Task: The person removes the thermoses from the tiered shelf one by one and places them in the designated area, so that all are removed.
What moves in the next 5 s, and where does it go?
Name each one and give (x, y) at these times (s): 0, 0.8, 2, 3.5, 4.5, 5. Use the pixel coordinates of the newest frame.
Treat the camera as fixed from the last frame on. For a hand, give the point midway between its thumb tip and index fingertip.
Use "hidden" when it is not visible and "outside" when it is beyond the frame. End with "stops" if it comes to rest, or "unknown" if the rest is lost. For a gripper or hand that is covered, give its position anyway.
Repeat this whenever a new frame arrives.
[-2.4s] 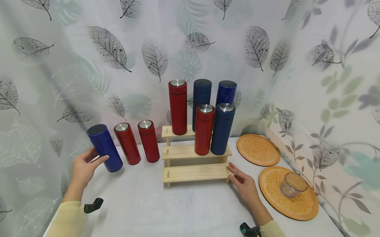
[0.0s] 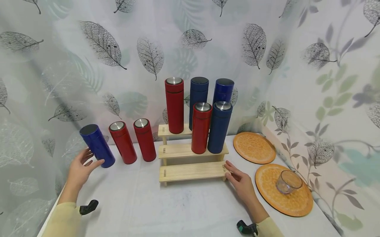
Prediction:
left hand: (98, 152) (107, 148) (149, 122) (170, 110) (176, 109) (174, 110)

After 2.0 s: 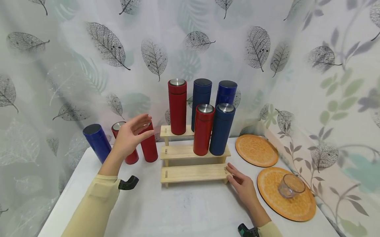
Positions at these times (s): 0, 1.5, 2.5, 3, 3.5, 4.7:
red thermos with silver lid: (178, 107) (178, 107) (178, 107) (176, 108) (171, 112) (146, 125)
left hand: (152, 123) (173, 111) (179, 110) (177, 111) (172, 116) (148, 129)

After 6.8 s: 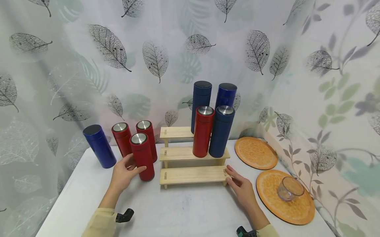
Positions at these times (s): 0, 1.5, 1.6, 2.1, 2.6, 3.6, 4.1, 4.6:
left hand: (143, 159) (145, 161) (145, 161) (142, 163) (134, 161) (170, 163) (181, 150) (187, 142)

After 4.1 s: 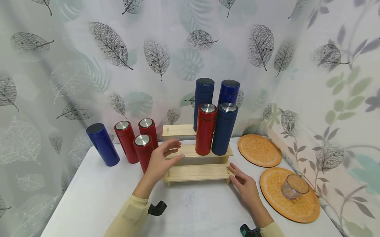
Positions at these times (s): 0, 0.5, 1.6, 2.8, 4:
red thermos with silver lid: (205, 130) (205, 130) (205, 130) (205, 130) (194, 139)
left hand: (183, 148) (189, 140) (200, 132) (205, 130) (193, 140)

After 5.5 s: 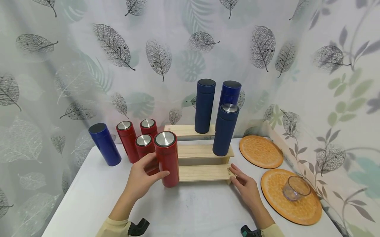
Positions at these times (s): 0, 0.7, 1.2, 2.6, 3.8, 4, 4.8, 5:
red thermos with silver lid: (168, 159) (145, 168) (130, 170) (122, 161) stops
left hand: (167, 162) (146, 171) (130, 173) (121, 162) (123, 161) (123, 160) (117, 169) (144, 173)

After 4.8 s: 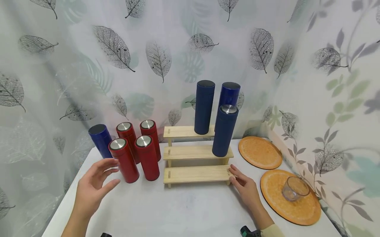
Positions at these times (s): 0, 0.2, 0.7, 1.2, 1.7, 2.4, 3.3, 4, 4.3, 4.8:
left hand: (117, 170) (144, 174) (193, 166) (202, 155) (208, 140) (217, 133) (222, 133) stops

